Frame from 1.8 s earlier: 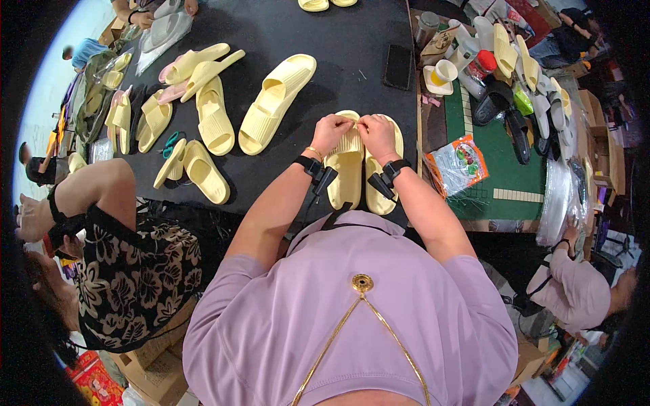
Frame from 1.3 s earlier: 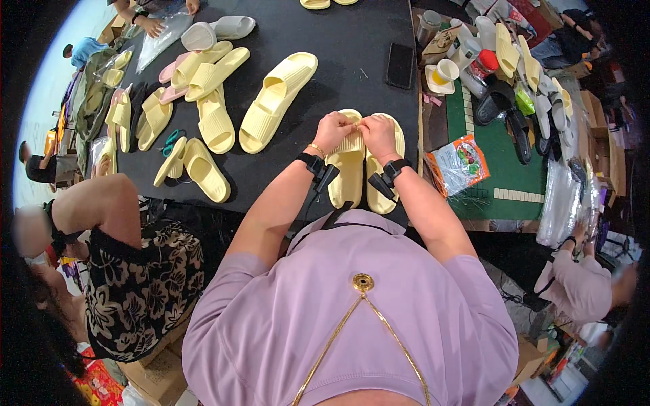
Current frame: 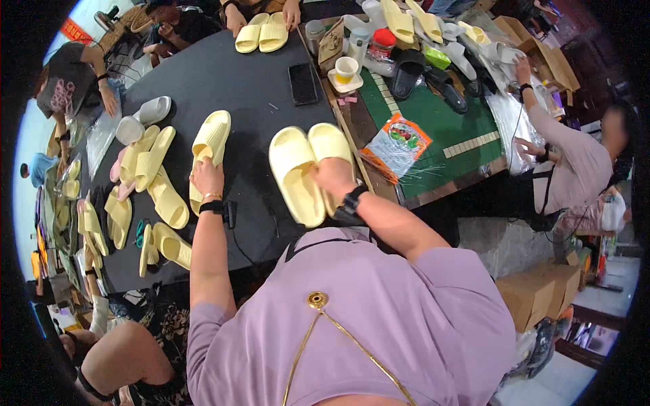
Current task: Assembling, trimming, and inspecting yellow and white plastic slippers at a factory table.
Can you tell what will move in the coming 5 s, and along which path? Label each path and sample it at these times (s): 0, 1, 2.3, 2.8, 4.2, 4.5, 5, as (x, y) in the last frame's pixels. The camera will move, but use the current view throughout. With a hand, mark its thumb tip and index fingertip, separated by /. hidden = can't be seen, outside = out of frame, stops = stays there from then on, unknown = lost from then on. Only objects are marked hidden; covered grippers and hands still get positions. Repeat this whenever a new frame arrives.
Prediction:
yellow slipper: (297, 176) (423, 110) stops
yellow slipper: (333, 162) (444, 130) stops
yellow slipper: (202, 181) (266, 196) (270, 177) (269, 176) (274, 187) stops
yellow slipper: (211, 140) (304, 146) (305, 185) (305, 183) stops
left hand: (220, 163)/(210, 162) (279, 201)/(268, 198) (290, 185)/(279, 182) (289, 182)/(279, 185) (324, 166)/(324, 166) (296, 179)/(299, 184) (281, 236)/(279, 242)
right hand: (315, 167)/(326, 170) (337, 128)/(341, 132) (387, 154)/(386, 152) (388, 150)/(388, 151) (378, 130)/(378, 128) (321, 193)/(320, 190) (319, 230)/(318, 229)

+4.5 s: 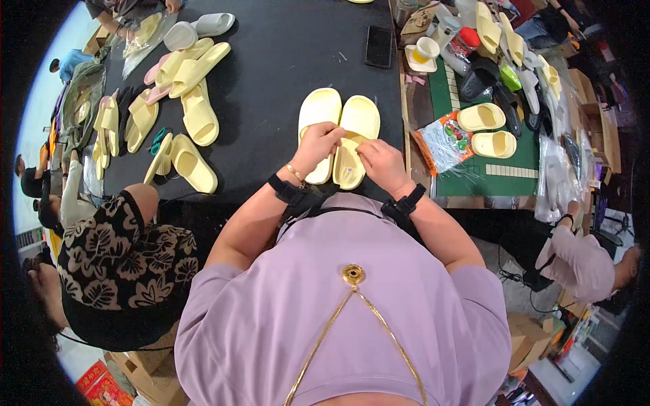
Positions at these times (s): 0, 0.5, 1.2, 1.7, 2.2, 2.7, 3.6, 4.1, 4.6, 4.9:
left hand: (342, 132)/(343, 138) (305, 183)/(300, 188) (314, 150)/(308, 154) (318, 129)/(308, 137) (316, 122)/(308, 121) (321, 143)/(319, 140) (331, 136)/(331, 132) (328, 138)/(329, 134) (323, 119)/(322, 109) (334, 114)/(337, 105)
right hand: (362, 154)/(363, 151) (344, 190)/(344, 189) (349, 159)/(348, 158) (362, 156)/(352, 142) (355, 155)/(350, 143) (349, 154)/(343, 142) (373, 100)/(377, 92) (347, 96)/(347, 98) (345, 102)/(345, 103) (342, 111)/(340, 108)

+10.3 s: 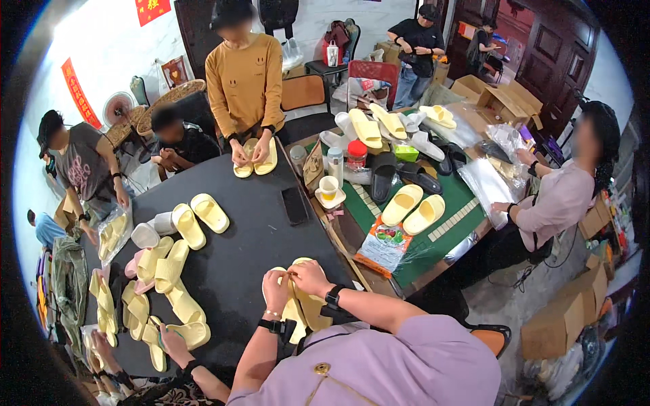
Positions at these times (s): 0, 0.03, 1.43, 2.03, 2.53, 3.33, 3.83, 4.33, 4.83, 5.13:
yellow slipper: (287, 308) (287, 307) (284, 300) (378, 185) (363, 183) stops
yellow slipper: (312, 299) (311, 299) (310, 284) (399, 195) (392, 200) stops
yellow slipper: (188, 336) (188, 336) (230, 304) (297, 285) (293, 285) (303, 271) (311, 292) (320, 291) stops
yellow slipper: (185, 303) (185, 303) (185, 303) (185, 303) (173, 316) (213, 303) (274, 301) (292, 301) stops
left hand: (287, 276)/(284, 275) (287, 276)/(284, 275) (235, 293)/(223, 295) (290, 278)/(283, 271) (201, 304)/(194, 307) (237, 322)/(229, 326) (283, 329)/(268, 321) (287, 318)/(274, 302) (269, 313)/(262, 306) (269, 311)/(266, 306)
right hand: (292, 275)/(291, 273) (292, 274)/(291, 273) (294, 296)/(302, 295) (374, 208)/(379, 213) (320, 287)/(334, 289) (315, 281)/(323, 281) (326, 282)/(330, 280) (336, 291)/(338, 287) (364, 257)/(364, 257) (361, 260)/(361, 260)

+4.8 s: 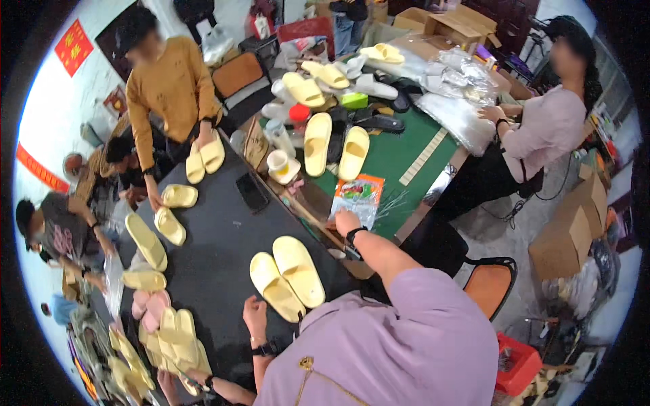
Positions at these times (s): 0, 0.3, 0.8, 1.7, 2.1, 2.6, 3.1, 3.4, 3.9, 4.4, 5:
bunch of clear plastic ties: hidden (323, 227) (314, 215) (312, 190) (312, 172) (306, 174) (294, 157) (292, 168) (292, 168) (300, 151) (302, 166)
left hand: (263, 303)/(255, 297) (262, 300)/(258, 296) (259, 295)/(256, 292) (264, 290)/(261, 287) (260, 295)/(257, 292) (258, 294)/(255, 291) (256, 291)/(254, 288) stops
right hand: (338, 220)/(339, 219) (337, 224)/(337, 223) (329, 207)/(328, 209) (321, 173)/(322, 172) (316, 145)/(318, 147) (316, 147)/(318, 147) (308, 142)/(310, 142) (305, 139)/(307, 137) (309, 137)/(312, 136) (309, 128)/(310, 126) (308, 126)/(312, 125)

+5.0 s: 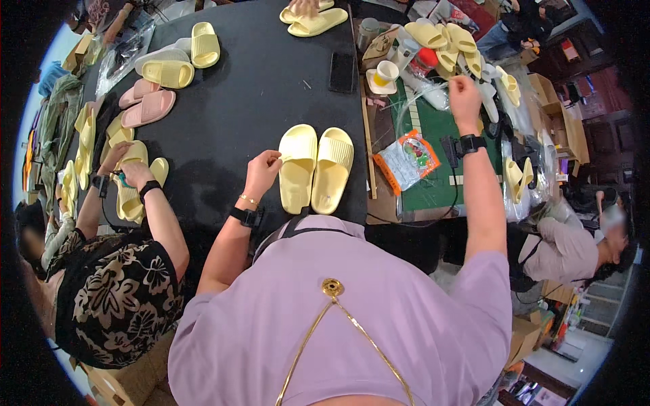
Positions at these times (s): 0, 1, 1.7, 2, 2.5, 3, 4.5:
bunch of clear plastic ties: (418, 97) (350, 157) hidden hidden hidden hidden hidden
left hand: (279, 160)/(277, 155) (349, 147)/(349, 153) (339, 157)/(339, 159) (312, 141)/(313, 146) (312, 143)/(314, 145) (282, 189)/(278, 195) (303, 166)/(294, 173)
right hand: (456, 78)/(457, 80) (349, 156)/(347, 159) (377, 115)/(375, 119) (382, 105)/(382, 109) (327, 164)/(326, 173) (343, 200)/(341, 198) (344, 176)/(338, 164)

